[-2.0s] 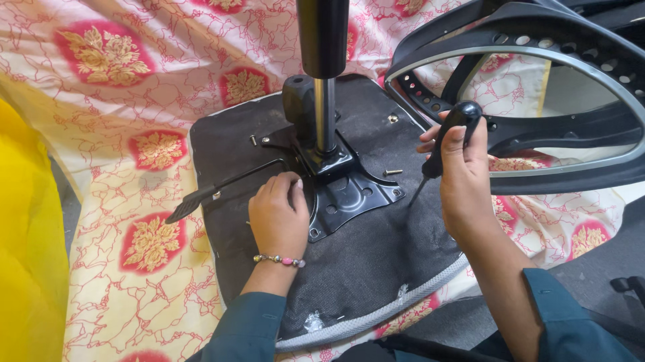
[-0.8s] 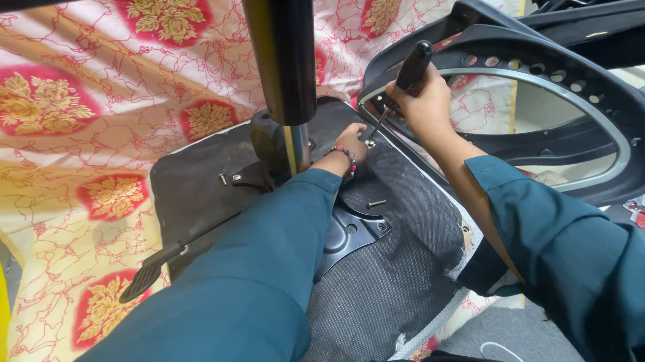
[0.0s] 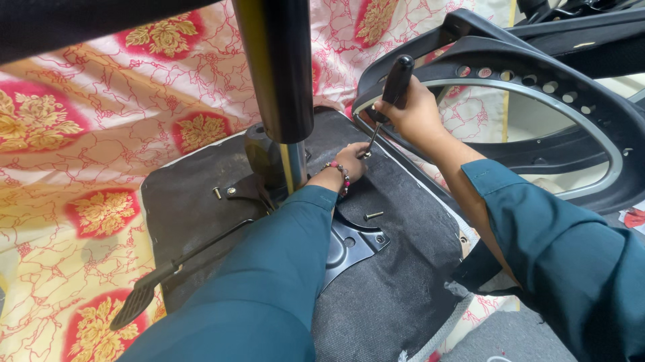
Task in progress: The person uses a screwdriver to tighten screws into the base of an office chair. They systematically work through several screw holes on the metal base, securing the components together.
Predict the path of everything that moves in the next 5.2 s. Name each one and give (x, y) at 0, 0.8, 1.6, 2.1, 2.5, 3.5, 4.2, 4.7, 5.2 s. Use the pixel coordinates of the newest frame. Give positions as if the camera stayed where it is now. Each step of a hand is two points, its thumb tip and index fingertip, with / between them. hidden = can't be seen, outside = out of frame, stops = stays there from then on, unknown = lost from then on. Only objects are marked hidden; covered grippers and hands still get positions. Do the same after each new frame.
black-handled screwdriver: (388, 101) (372, 103) (374, 103) (380, 102) (386, 100) stops
silver screw: (367, 155) (366, 156) (368, 154) (371, 153) stops
left hand: (365, 167)/(370, 145) (371, 168)/(367, 145) (364, 168)/(369, 145) (365, 156)/(368, 142) (362, 150)/(367, 142) (374, 139)/(372, 129) (374, 136)/(369, 131) (373, 132)/(370, 129) (364, 151)/(368, 142)
right hand: (377, 106)/(393, 89) (356, 98)/(372, 85) (359, 103)/(379, 69) (368, 90)/(380, 80) (383, 93)/(402, 59) (391, 50)/(391, 38) (381, 68)/(379, 56) (376, 71)/(379, 59) (382, 64)/(380, 57)

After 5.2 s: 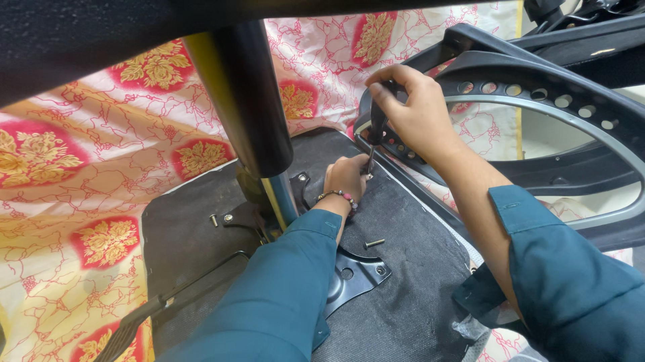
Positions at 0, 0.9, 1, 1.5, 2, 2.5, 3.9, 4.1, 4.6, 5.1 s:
right hand: (374, 89)/(373, 81) (384, 91)/(376, 75) (380, 94)/(383, 81) (381, 95)/(373, 79) (382, 97)/(387, 78) (368, 102)/(366, 78) (383, 91)/(384, 90) (401, 84)/(379, 90) (378, 97)/(391, 91) (391, 87)/(389, 85)

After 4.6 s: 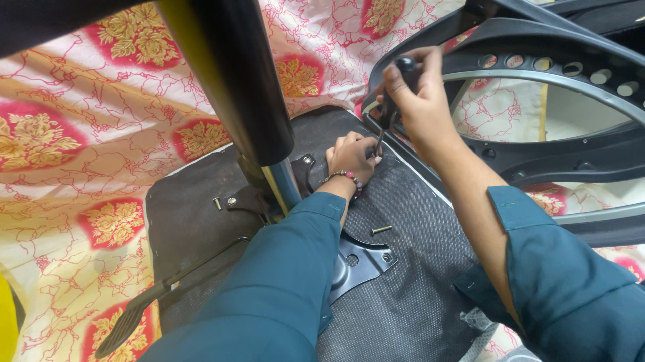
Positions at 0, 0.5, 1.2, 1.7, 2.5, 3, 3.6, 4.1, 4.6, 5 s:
black-handled screwdriver: (391, 107) (398, 104) (382, 105) (386, 99) (383, 96) (388, 96) (383, 101) (385, 96) stops
right hand: (389, 70)/(404, 64) (404, 59)/(402, 57) (398, 60)/(387, 63) (413, 45)/(382, 65) (402, 51)/(378, 65) (418, 47)/(378, 78) (414, 44)/(372, 81) (408, 59)/(379, 75) (417, 46)/(381, 90) (434, 45)/(384, 90)

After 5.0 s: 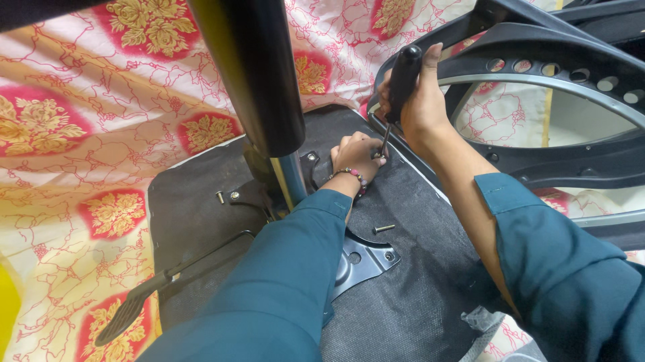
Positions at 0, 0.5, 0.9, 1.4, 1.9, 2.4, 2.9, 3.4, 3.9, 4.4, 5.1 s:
black-handled screwdriver: (398, 97) (392, 92) (383, 96) (387, 95) (396, 93) (398, 99) (396, 100) (394, 102) (395, 99) (391, 96) (387, 96)
right hand: (446, 46)/(393, 89) (420, 55)/(383, 71) (384, 72)/(384, 75) (407, 70)/(386, 72) (383, 97)/(393, 81) (378, 115)/(396, 98) (379, 114)/(397, 78) (379, 119)/(393, 100) (380, 110)/(398, 82) (379, 110)/(393, 75) (374, 109)/(392, 81)

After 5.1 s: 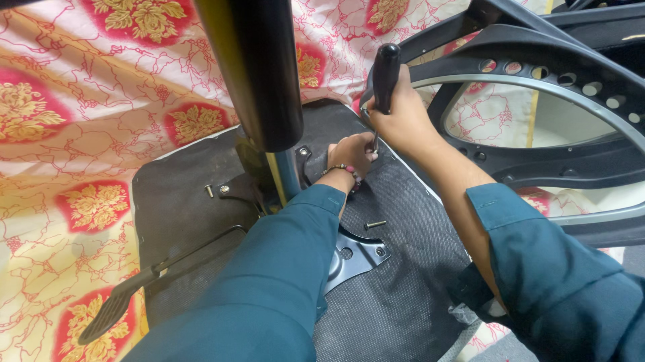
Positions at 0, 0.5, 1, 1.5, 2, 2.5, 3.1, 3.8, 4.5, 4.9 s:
black-handled screwdriver: (382, 93) (384, 93) (382, 94) (393, 90) (378, 91) (382, 95) (396, 89) (393, 85) (402, 87) (423, 103)
right hand: (369, 105)/(388, 77) (371, 109)/(386, 76) (365, 105)/(387, 90) (377, 105)/(389, 79) (369, 109)/(377, 90) (363, 101)/(386, 86) (377, 100)/(387, 77) (380, 93)/(389, 72) (386, 91)/(392, 83) (405, 105)/(414, 102)

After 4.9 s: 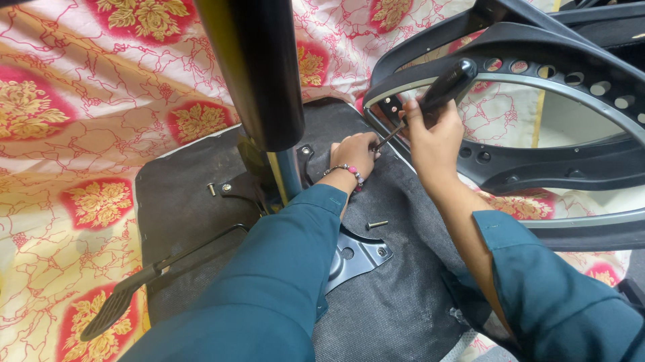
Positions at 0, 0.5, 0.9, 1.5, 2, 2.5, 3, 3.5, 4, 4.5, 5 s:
black-handled screwdriver: (428, 103) (408, 93) (388, 88) (394, 84) (401, 86) (403, 84) (390, 83) (390, 90) (396, 86) (390, 83) (387, 82)
right hand: (411, 104)/(419, 101) (398, 107)/(421, 65) (369, 89)/(404, 67) (377, 81)/(390, 69) (394, 72)/(399, 74) (424, 65)/(403, 72) (428, 66)/(386, 76) (424, 57)/(382, 90) (434, 59)/(393, 85) (405, 70)/(388, 80) (415, 66)/(376, 97)

